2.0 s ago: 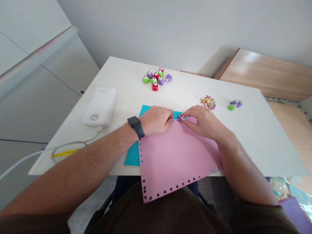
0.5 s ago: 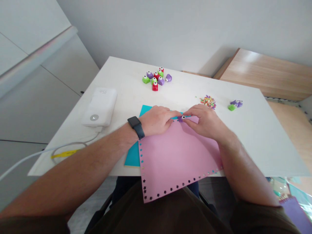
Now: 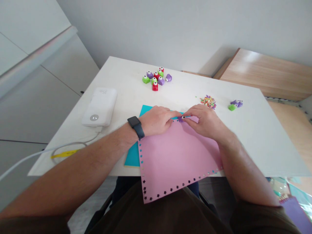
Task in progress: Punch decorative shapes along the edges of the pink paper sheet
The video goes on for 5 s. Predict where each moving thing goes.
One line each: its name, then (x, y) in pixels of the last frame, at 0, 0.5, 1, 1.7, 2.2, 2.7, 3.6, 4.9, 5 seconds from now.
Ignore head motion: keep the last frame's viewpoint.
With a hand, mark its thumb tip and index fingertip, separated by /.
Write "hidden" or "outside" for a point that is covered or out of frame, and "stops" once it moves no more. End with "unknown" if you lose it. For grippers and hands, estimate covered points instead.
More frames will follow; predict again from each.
right hand: (186, 119)/(182, 118) (186, 120)/(181, 119) (185, 120)/(183, 122) (185, 121)/(183, 123) (186, 121)/(183, 123) (185, 121)/(183, 124) (185, 121)/(186, 126) (186, 120)/(182, 119) (185, 120)/(181, 118)

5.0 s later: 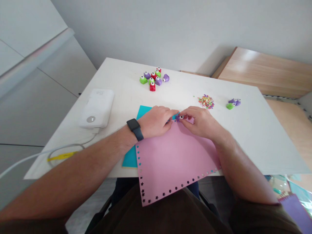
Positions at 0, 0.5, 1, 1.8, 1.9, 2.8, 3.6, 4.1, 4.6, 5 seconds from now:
purple craft punch: (179, 118) (185, 112) (188, 110) stops
left hand: (171, 121)/(179, 115) (170, 121)/(177, 117) (171, 122)/(174, 124) stops
right hand: (183, 120)/(179, 118) (186, 113)/(185, 111) (190, 110)/(188, 107) (182, 118)/(180, 120) (182, 118)/(180, 120) (183, 115)/(181, 113) (185, 113)/(182, 114) stops

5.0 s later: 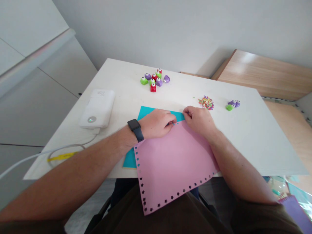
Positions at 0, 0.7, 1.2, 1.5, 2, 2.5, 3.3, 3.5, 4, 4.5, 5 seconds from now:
purple craft punch: (188, 110) (188, 110) (188, 110) (188, 109) (180, 114) (178, 117) (178, 119) stops
left hand: (171, 124)/(175, 126) (172, 124)/(175, 126) (171, 122)/(173, 124) (168, 120)/(171, 121) (170, 120)/(174, 121) (170, 120)/(172, 121) (169, 120)/(176, 117) (169, 120)/(177, 117) (169, 120)/(177, 117) (170, 119)/(179, 116) (172, 122)/(183, 118)
right hand: (186, 113)/(184, 114) (210, 100)/(209, 101) (192, 108)/(194, 105) (190, 110)/(188, 109) (181, 115)/(178, 114) (181, 118)/(177, 118) (182, 119)/(178, 119) (182, 119)/(178, 119) (183, 119)/(178, 118) (183, 121)/(179, 122) (185, 122)/(180, 123)

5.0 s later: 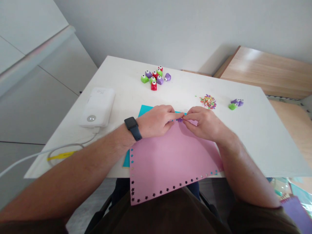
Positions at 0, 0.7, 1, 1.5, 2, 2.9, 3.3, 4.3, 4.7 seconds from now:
purple craft punch: (179, 120) (180, 120) (180, 120) (180, 119) (180, 119) (187, 108) stops
left hand: (173, 121)/(184, 118) (170, 121)/(183, 118) (170, 121)/(183, 119) (170, 122)/(183, 120) (170, 121)/(180, 115) (172, 121)/(174, 122) stops
right hand: (186, 121)/(181, 123) (185, 121)/(182, 125) (184, 121)/(183, 126) (184, 121)/(184, 128) (185, 119)/(181, 119) (189, 109)/(187, 107) (190, 108)/(188, 103) (183, 117)/(180, 120) (184, 115)/(182, 116)

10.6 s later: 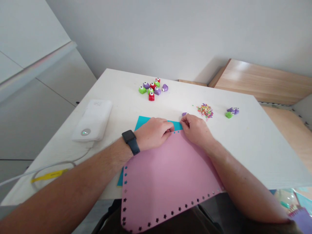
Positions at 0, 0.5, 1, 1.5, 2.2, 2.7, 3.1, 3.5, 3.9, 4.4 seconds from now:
pink paper sheet with star holes: (170, 175) (170, 176) (170, 176) (170, 175) (170, 174) (170, 174) (169, 168) (167, 168) (165, 168) (165, 168)
purple craft punch: (185, 115) (185, 115) (185, 115) (185, 115) (185, 115) (186, 116) (184, 117) (180, 120) stops
left hand: (170, 132)/(172, 134) (170, 132)/(172, 134) (170, 132)/(172, 133) (170, 132)/(172, 134) (170, 132)/(172, 134) (170, 131)/(171, 133) (168, 127)/(170, 129) stops
right hand: (183, 122)/(181, 123) (182, 123)/(180, 123) (184, 122)/(181, 123) (194, 114)/(192, 116) (208, 108)/(207, 110) (187, 118)/(186, 114) (186, 120)/(184, 115) (183, 122)/(180, 118) (182, 124)/(179, 120) (181, 124)/(178, 121)

